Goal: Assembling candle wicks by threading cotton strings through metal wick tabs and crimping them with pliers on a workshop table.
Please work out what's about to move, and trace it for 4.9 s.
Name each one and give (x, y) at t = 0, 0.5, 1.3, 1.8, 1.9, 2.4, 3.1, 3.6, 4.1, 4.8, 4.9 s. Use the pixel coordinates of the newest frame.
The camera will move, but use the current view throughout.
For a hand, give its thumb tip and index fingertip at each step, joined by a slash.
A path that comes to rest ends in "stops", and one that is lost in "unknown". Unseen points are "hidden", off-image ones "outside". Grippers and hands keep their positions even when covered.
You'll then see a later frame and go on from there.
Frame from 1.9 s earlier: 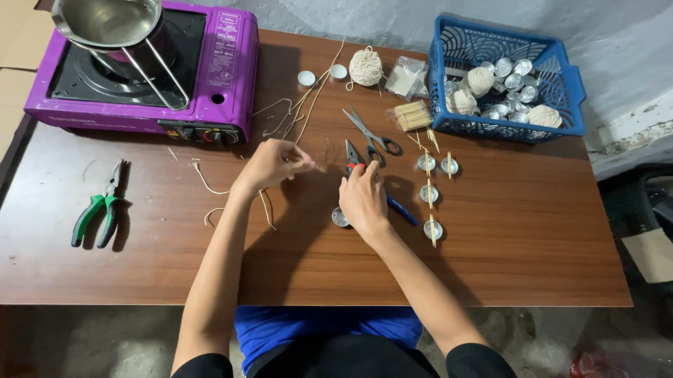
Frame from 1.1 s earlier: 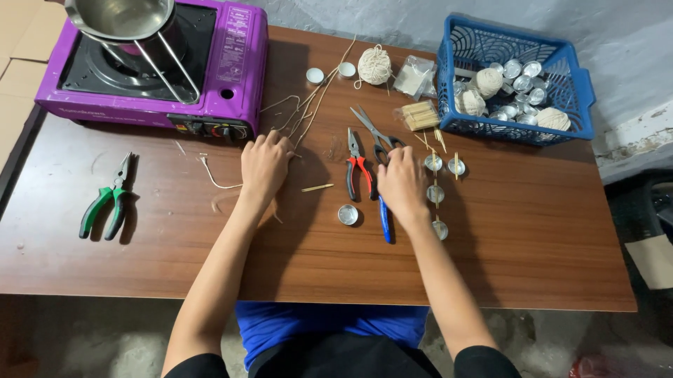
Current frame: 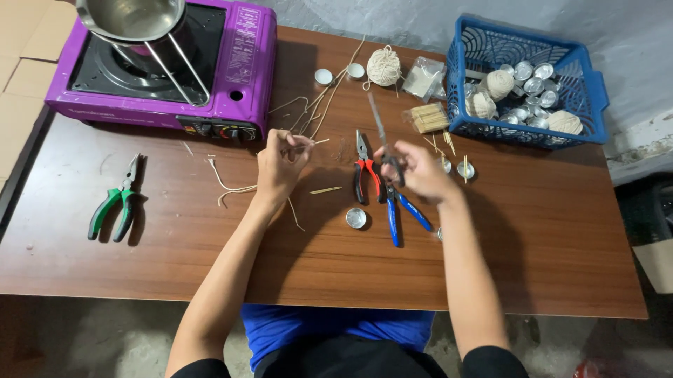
black-handled scissors: (386, 147) (336, 177) (338, 177) (336, 178) (337, 178) (339, 178) (401, 150) stops
short wick piece: hidden hidden hidden hidden hidden (381, 109) (381, 109) (381, 105) (355, 119) (306, 147) (309, 143)
left hand: (311, 148)/(293, 143) (320, 153)/(297, 150) (328, 158)/(306, 152) (327, 153)/(305, 147) (326, 154)/(304, 148) (326, 152)/(304, 144) (321, 177)/(312, 165) (329, 198)/(327, 181) (323, 159)/(320, 149) (304, 140)/(304, 136) (306, 141)/(307, 136)
right hand: (385, 169)/(379, 153) (327, 190)/(326, 187) (328, 195)/(333, 197) (329, 199)/(334, 197) (329, 199)/(334, 197) (332, 196)/(338, 195) (397, 174)/(405, 164) (387, 109)/(383, 106) (359, 116)/(359, 118) (332, 193)/(334, 184) (331, 194)/(336, 187)

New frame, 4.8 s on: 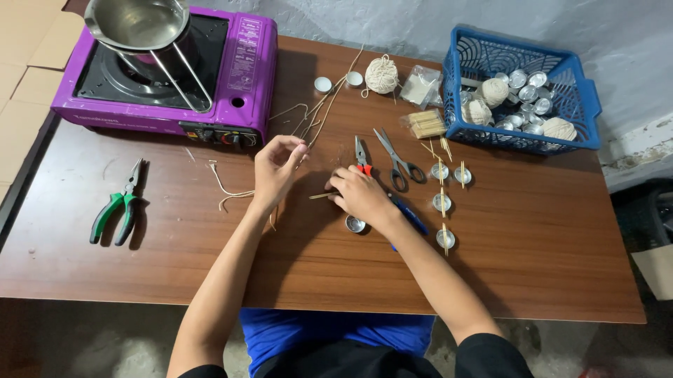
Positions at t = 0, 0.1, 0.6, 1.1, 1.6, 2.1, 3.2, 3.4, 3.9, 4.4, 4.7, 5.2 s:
split wooden stick: (324, 195) (324, 196) (348, 168) (347, 168) (344, 170) (348, 168) (344, 174) (344, 175) (345, 183) (347, 181) stops
short wick piece: (306, 151) (309, 147) (327, 152) (337, 160) (346, 169) (350, 169) (349, 174) hidden hidden hidden hidden hidden
left hand: (304, 146)/(304, 141) (306, 146)/(307, 142) (324, 157)/(322, 149) (334, 166)/(325, 154) (342, 176)/(327, 159) (343, 172)/(333, 154) (346, 180)/(340, 172) (348, 182)/(342, 172) (347, 186)/(344, 175) (349, 184)/(346, 173) (348, 181)/(345, 171) (350, 177)/(345, 168)
right hand: (332, 198)/(334, 189) (331, 199)/(335, 192) (352, 175)/(352, 170) (354, 174)/(352, 169) (352, 173)/(349, 169) (353, 173)/(349, 169) (350, 180)/(347, 173) (350, 182)/(346, 175) (348, 188)/(345, 183) (350, 186)/(347, 182) (349, 185)/(346, 180) (347, 180)/(347, 175)

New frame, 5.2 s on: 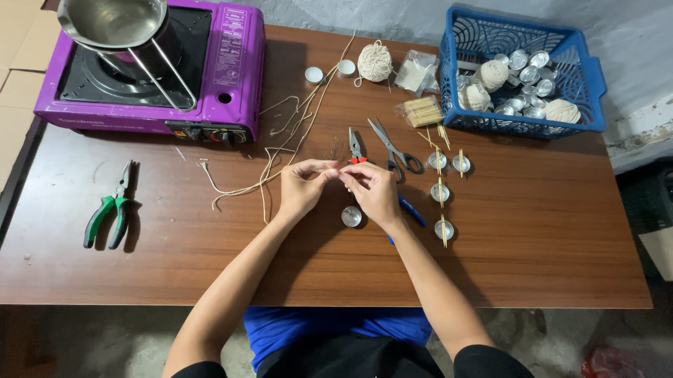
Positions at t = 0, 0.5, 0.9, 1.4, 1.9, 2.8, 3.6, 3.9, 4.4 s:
split wooden stick: (340, 171) (342, 169) (342, 168) (344, 168) (345, 167) (355, 209) (352, 217) stops
left hand: (343, 172)/(338, 163) (343, 170)/(340, 161) (343, 169)/(339, 160) (343, 168)/(338, 161) (343, 169)/(338, 160) (346, 198)/(348, 196) (347, 199)/(350, 203) (349, 200)/(351, 203) (353, 204)/(352, 200)
right hand: (340, 175)/(340, 170) (343, 170)/(339, 167) (342, 167)/(339, 167) (342, 167)/(340, 167) (350, 174)/(348, 165) (362, 222)/(360, 219) (354, 235)/(353, 234) stops

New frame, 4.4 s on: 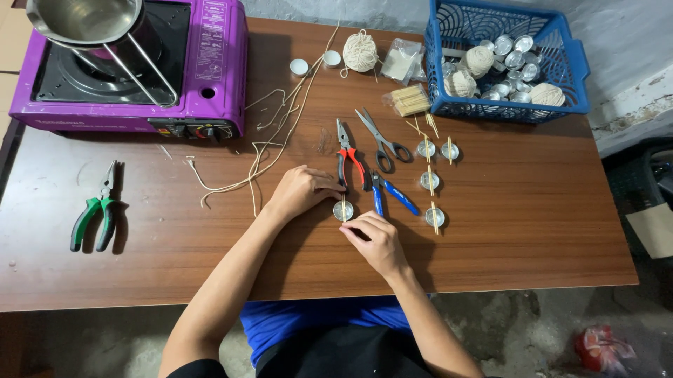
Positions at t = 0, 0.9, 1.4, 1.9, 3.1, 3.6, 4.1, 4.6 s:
split wooden stick: (344, 208) (344, 211) (345, 211) (354, 210) (479, 177) (468, 178) stops
aluminium tealight cup: (343, 210) (343, 210) (345, 211) (354, 210) (477, 177) (467, 178) stops
left hand: (343, 195)/(342, 191) (334, 231)/(333, 202) (338, 225)/(337, 202) (349, 223)/(346, 202) (456, 186)/(454, 169) (425, 178)/(421, 164) (382, 160)/(378, 158) (418, 141)/(414, 137)
right hand: (343, 227)/(342, 227) (352, 224)/(352, 199) (351, 225)/(351, 203) (358, 223)/(360, 203) (476, 190)/(478, 171) (469, 192)/(469, 174) (486, 183)/(489, 158) (522, 70)/(526, 59)

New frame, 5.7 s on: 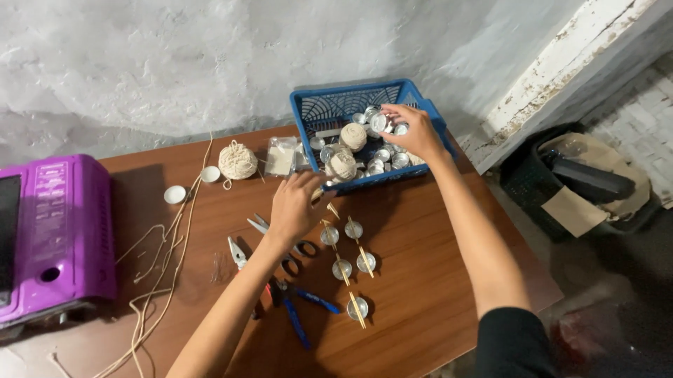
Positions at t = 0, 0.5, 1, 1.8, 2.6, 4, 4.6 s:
aluminium tealight cup: (381, 123) (297, 235) (228, 330) (227, 344) stops
thin metal wire: hidden hidden (188, 285) hidden (220, 285) (221, 289) (206, 286)
left hand: (331, 194)/(331, 178) (292, 248)/(287, 225) (230, 340)/(219, 317) (215, 296)/(195, 277) (224, 304)/(208, 289) (214, 291)/(205, 278) (203, 284)/(201, 277)
right hand: (378, 136)/(380, 115) (297, 253)/(292, 225) (234, 342)/(223, 323) (253, 311)/(255, 294) (230, 280)/(228, 272) (228, 289)/(227, 276) (282, 276)/(294, 263)

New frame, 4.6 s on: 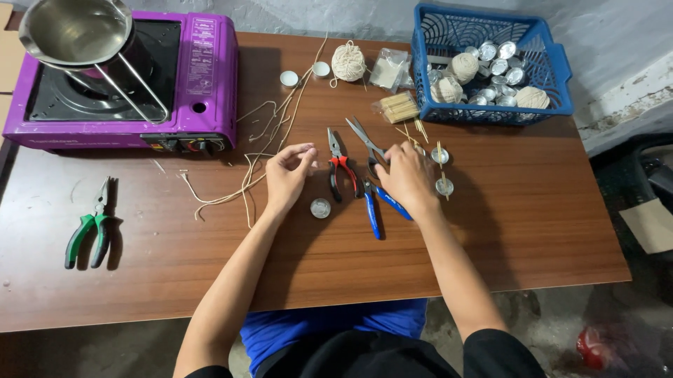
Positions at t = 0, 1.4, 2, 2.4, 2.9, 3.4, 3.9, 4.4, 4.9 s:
blue-handled cutters: (377, 201) (335, 189) (335, 188) (339, 177) (345, 180) (358, 178) (356, 190) (380, 194) (369, 200)
left hand: (316, 151)/(314, 146) (321, 155)/(318, 154) (322, 155)/(319, 153) (323, 155)/(323, 152) (319, 153)/(319, 151) (300, 149)/(296, 131) (341, 172)/(338, 169) (320, 160)/(317, 156) (319, 164)/(316, 161)
right hand: (376, 170)/(387, 163) (332, 179)/(322, 188) (329, 178)/(323, 191) (334, 174)/(336, 197) (340, 169)/(338, 192) (351, 180)/(364, 183) (349, 193)/(363, 190) (372, 207)/(389, 191) (360, 209)/(385, 187)

